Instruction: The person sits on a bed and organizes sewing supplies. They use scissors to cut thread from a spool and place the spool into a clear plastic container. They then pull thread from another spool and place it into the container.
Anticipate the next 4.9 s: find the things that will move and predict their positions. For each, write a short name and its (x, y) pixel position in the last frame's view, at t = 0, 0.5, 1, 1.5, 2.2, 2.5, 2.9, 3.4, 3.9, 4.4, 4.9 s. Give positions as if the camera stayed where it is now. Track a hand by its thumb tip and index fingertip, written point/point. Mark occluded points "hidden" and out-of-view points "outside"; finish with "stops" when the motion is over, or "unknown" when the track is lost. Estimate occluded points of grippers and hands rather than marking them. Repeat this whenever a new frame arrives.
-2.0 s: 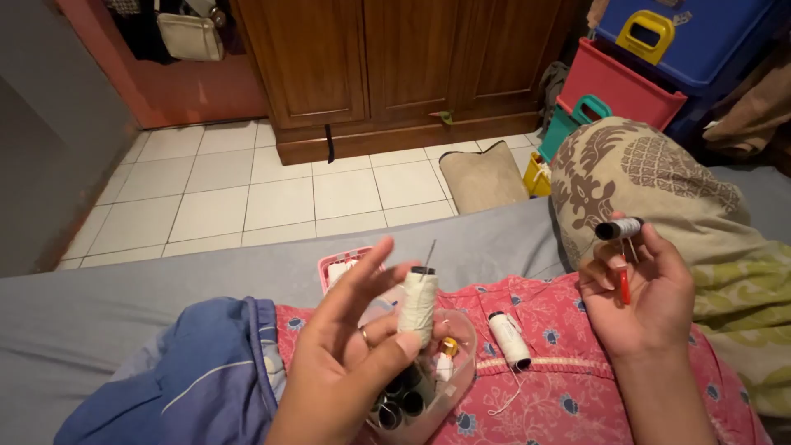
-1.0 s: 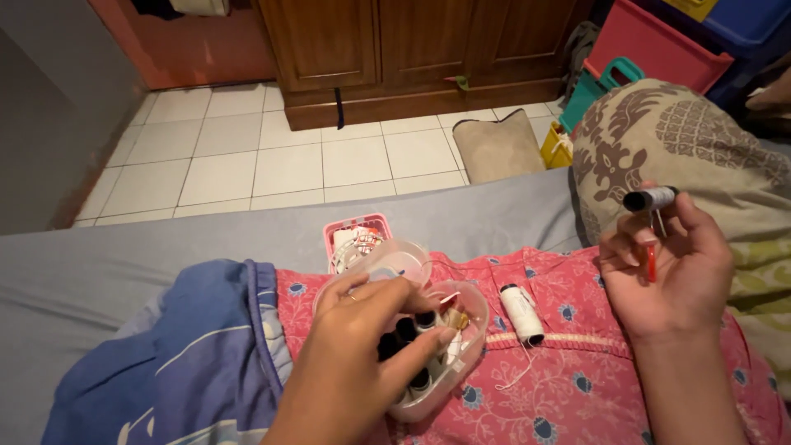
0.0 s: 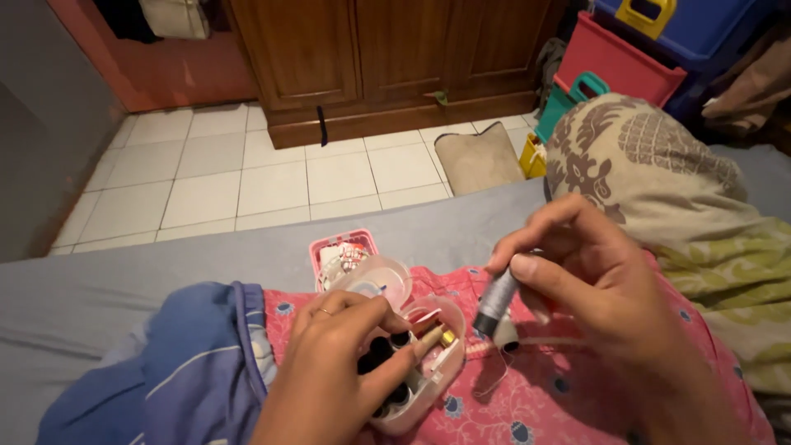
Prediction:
cream thread spool with needle: (400, 341) (396, 339) (395, 341) (399, 342) (399, 348) (408, 359) (415, 353) (392, 346) (390, 349) hidden hidden
grey thread spool: (496, 300) (487, 414) (444, 397) stops
small red scissors: (557, 325) (517, 367) hidden hidden hidden (479, 389) stops
thin beige thread spool: (426, 341) (426, 341) hidden hidden hidden hidden hidden hidden (498, 296) (406, 353) (413, 358)
left hand: (433, 347)/(400, 348) (420, 350)/(394, 351) (407, 355)/(392, 343) (411, 360)/(393, 348) (413, 370)/(401, 342) (409, 363)/(397, 351) (388, 345)/(404, 336) (379, 340)/(387, 330) (381, 345)/(389, 341) (392, 355)/(403, 325) (406, 360)/(397, 367)
right hand: (515, 264)/(528, 255) (501, 390)/(469, 371) (435, 328)/(424, 322) (435, 348)/(440, 346) (438, 348)/(444, 342) (455, 315)/(454, 313) (460, 332)/(444, 322) (430, 354)/(415, 343) (553, 285)/(511, 252) (425, 363)/(413, 324) (495, 287)/(500, 285)

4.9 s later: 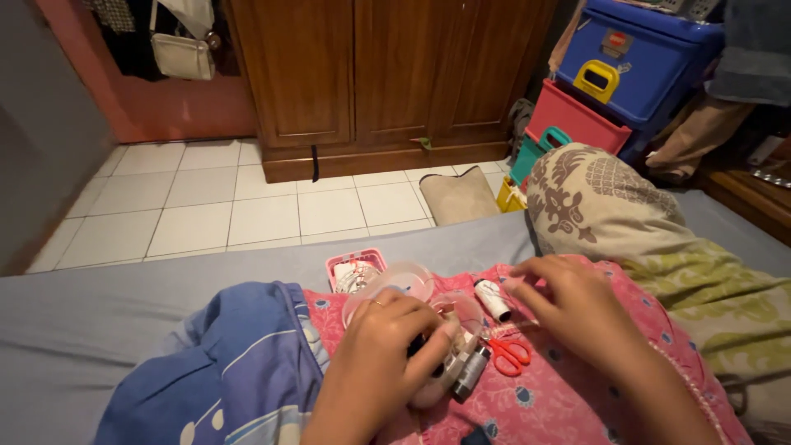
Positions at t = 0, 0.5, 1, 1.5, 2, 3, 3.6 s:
small red scissors: (504, 354) (504, 354) (504, 353) (503, 353) (502, 353) (608, 333) (496, 387)
white spool with loose thread: (493, 300) (502, 281) (450, 309) (439, 322) hidden hidden hidden
left hand: (452, 330)/(440, 341) (447, 339)/(439, 330) (448, 341)/(432, 343) (449, 343)/(442, 309) (437, 314)/(437, 307) (494, 340)/(478, 329) (453, 315)/(452, 317)
right hand: (509, 283)/(510, 285) (495, 283)/(496, 268) (452, 322)/(443, 298) (460, 299)/(452, 299) (503, 324)/(512, 316) (618, 341)/(606, 330) (523, 363)/(511, 354)

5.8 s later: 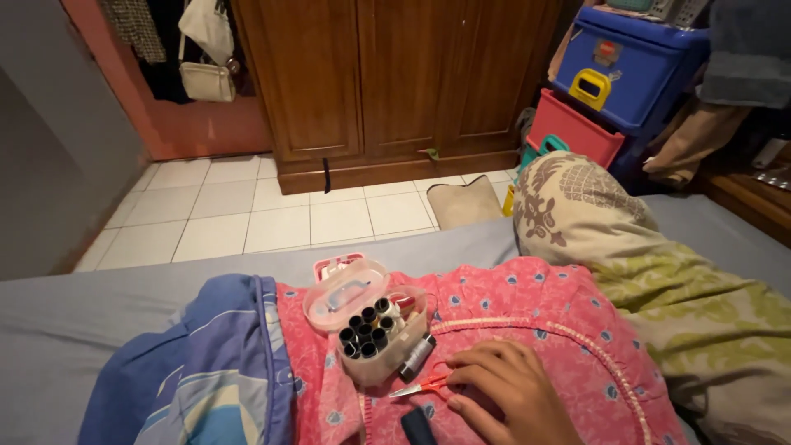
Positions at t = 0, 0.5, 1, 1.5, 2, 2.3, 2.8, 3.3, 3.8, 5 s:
small red scissors: (426, 386) (451, 371) (446, 310) (403, 289) (402, 296) (425, 281) (426, 295) (413, 318) (421, 319) (414, 321)
right hand: (448, 399)/(450, 384) (475, 380)/(461, 367) (467, 314)/(454, 323) (432, 295)/(423, 295) (420, 308)/(417, 309) (436, 294)/(430, 294) (434, 292)/(428, 290) (444, 320)/(426, 290) (443, 294)/(434, 286) (409, 351)/(394, 313)

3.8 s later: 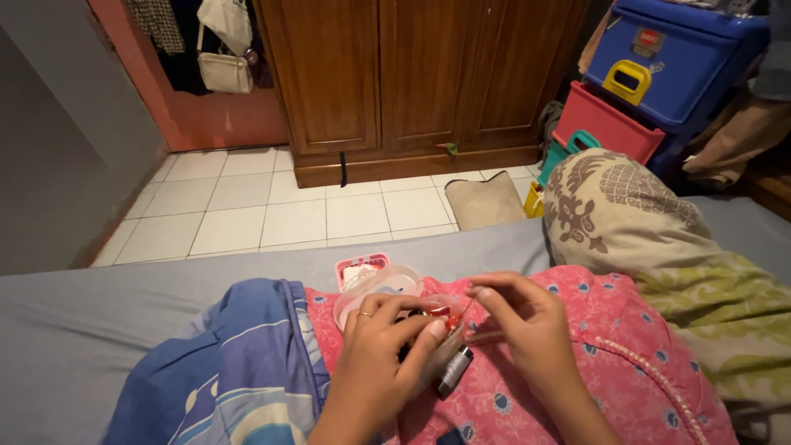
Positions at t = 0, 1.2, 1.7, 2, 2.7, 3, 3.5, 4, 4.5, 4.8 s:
clear plastic container with lid: (430, 351) (411, 358) (412, 357) (427, 354) (404, 340) stops
white thread spool: hidden hidden hidden hidden (382, 298) (415, 252) (419, 274) (419, 272) (404, 288) (323, 296)
left hand: (440, 329)/(448, 328) (386, 348)/(373, 342) (395, 350)/(382, 349) (392, 356)/(394, 353) (365, 283)/(369, 294) (394, 239)/(396, 249) (413, 272)/(417, 266) (417, 279)/(421, 264) (408, 294)/(409, 276) (328, 300)/(341, 285)
right hand: (475, 294)/(466, 285) (441, 355)/(425, 314) (448, 349)/(435, 309) (459, 350)/(447, 308) (462, 347)/(452, 287) (423, 277)/(423, 246) (442, 271)/(422, 283) (442, 272)/(433, 267) (433, 293)/(432, 274) (387, 350)/(390, 336)

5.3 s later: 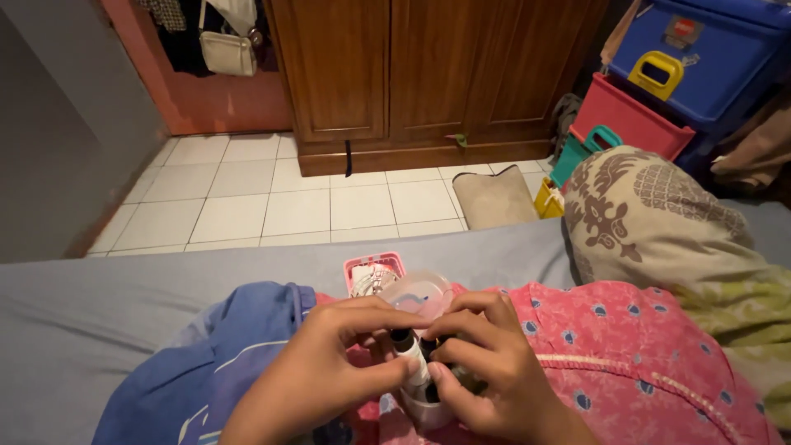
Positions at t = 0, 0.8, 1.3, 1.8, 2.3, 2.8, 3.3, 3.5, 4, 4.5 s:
silvery white thread spool: hidden (445, 345) (463, 316) (462, 311) (453, 296) (415, 303) (435, 292) (437, 296) (414, 278) (406, 276)
left hand: (408, 366)/(434, 329) (419, 378)/(442, 340) (434, 381)/(438, 354) (472, 325)/(476, 322) (465, 314)/(471, 315) (455, 301)/(435, 305) (427, 280)/(444, 292) (429, 281)/(442, 293) (401, 265)/(416, 279) (392, 264)/(408, 269)
right hand: (433, 361)/(437, 364) (465, 324)/(463, 331) (496, 297)/(488, 303) (486, 312)/(492, 279) (464, 323)/(462, 314) (532, 276)/(523, 291) (524, 286)/(523, 266) (481, 307)/(477, 301) (632, 252)/(620, 253) (727, 269)/(775, 276)

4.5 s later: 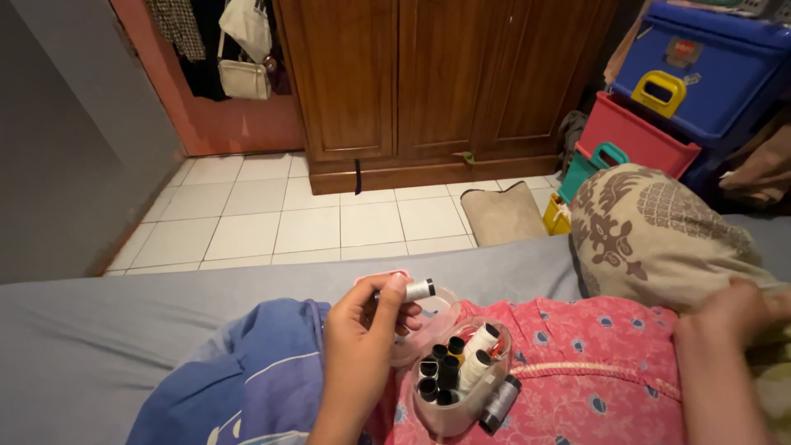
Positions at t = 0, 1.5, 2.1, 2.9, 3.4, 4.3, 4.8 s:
left hand: (398, 281)/(413, 285) (395, 279)/(409, 284) (416, 288)/(425, 304) (400, 281)/(412, 288) (415, 286)/(425, 299) stops
right hand: (731, 284)/(781, 292) (554, 279)/(546, 240) (439, 303)/(422, 290) (595, 242)/(595, 222) (446, 310)/(436, 299) (497, 272)/(487, 231) (460, 296)/(451, 298)

